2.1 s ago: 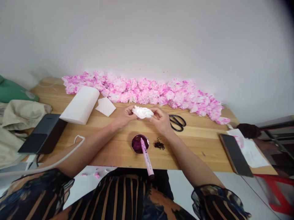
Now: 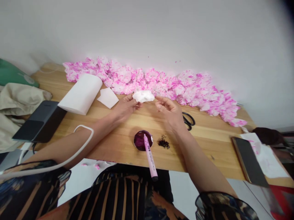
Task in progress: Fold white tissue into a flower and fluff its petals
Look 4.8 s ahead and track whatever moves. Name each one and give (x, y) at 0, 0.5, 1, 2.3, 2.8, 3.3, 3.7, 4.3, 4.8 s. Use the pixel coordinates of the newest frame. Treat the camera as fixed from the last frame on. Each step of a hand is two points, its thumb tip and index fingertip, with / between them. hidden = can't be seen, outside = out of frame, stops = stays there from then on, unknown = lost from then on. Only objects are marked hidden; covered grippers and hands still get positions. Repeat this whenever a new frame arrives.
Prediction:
white tissue flower: (144, 96) (148, 105) (147, 108) (147, 108) (149, 103) (147, 105) (149, 103) (145, 105) (143, 105)
left hand: (143, 101)/(140, 100) (148, 106)/(146, 105) (150, 108)/(145, 107) (145, 110)/(144, 109) (151, 108)/(147, 106) (149, 110)/(145, 107) (147, 105)/(145, 102) (145, 110)/(141, 106) (145, 107)/(141, 105)
right hand: (155, 105)/(154, 98) (153, 109)/(152, 106) (151, 109)/(150, 109) (151, 111)/(148, 111) (152, 107)/(152, 108) (150, 109)/(150, 109) (151, 108)/(151, 105) (150, 109)/(150, 108) (148, 110)/(148, 110)

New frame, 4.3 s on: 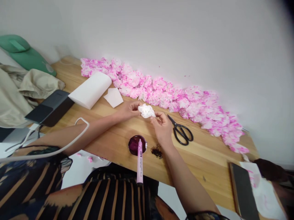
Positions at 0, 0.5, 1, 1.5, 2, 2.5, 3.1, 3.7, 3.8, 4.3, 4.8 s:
right hand: (150, 116)/(151, 115) (149, 117)/(149, 116) (149, 117)/(150, 115) (151, 116)/(152, 109) (152, 116)/(150, 115) (151, 116)/(152, 109) (150, 116)/(149, 116) (150, 115)/(152, 114) (152, 115)/(152, 116) (154, 113)/(155, 110) (151, 115)/(152, 115)

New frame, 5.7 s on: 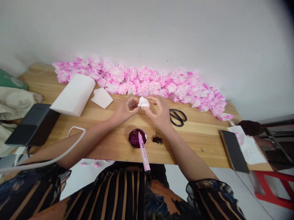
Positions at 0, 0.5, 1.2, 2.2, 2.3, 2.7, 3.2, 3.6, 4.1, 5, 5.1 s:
white tissue flower: (144, 103) (145, 106) (143, 107) (140, 106) (139, 103) (139, 103) (139, 102) (139, 103) (140, 105) (141, 107) (140, 108)
right hand: (144, 106)/(145, 100) (143, 108)/(145, 96) (148, 105)/(146, 93) (148, 106)/(145, 101) (152, 102)/(149, 96) (146, 106)/(145, 102) (147, 106)/(145, 102) (146, 107)/(145, 103) (143, 109)/(143, 103) (146, 109)/(143, 107) (146, 109)/(143, 108)

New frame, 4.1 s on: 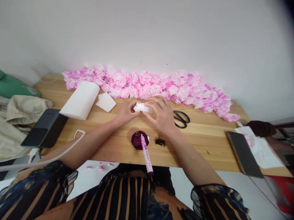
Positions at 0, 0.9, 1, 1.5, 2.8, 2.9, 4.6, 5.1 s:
white tissue flower: (142, 108) (143, 109) (142, 111) (142, 106) (138, 101) stops
pink marker pen: (147, 155) (147, 155) (147, 155) (147, 155) (146, 152) (152, 146) (153, 148) (153, 149)
left hand: (142, 112)/(141, 107) (143, 112)/(140, 110) (143, 112)/(140, 111) (143, 108)/(141, 108) (139, 103)/(137, 102) stops
right hand: (145, 111)/(144, 105) (148, 111)/(145, 109) (148, 112)/(145, 111) (147, 110)/(146, 109) (144, 157)/(139, 149) (147, 148)/(143, 143) (214, 148)/(214, 130) (153, 156)/(150, 144)

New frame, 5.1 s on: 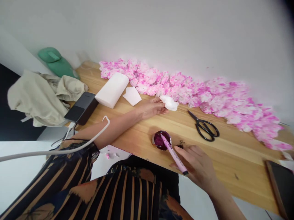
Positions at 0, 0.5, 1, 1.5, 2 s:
pink marker pen: (174, 154) (194, 151) (197, 141) (197, 138) (194, 135)
right hand: (173, 161)/(174, 148) (191, 152)/(188, 145) (201, 139)/(193, 139) (199, 135)/(193, 138) (197, 131)/(192, 135)

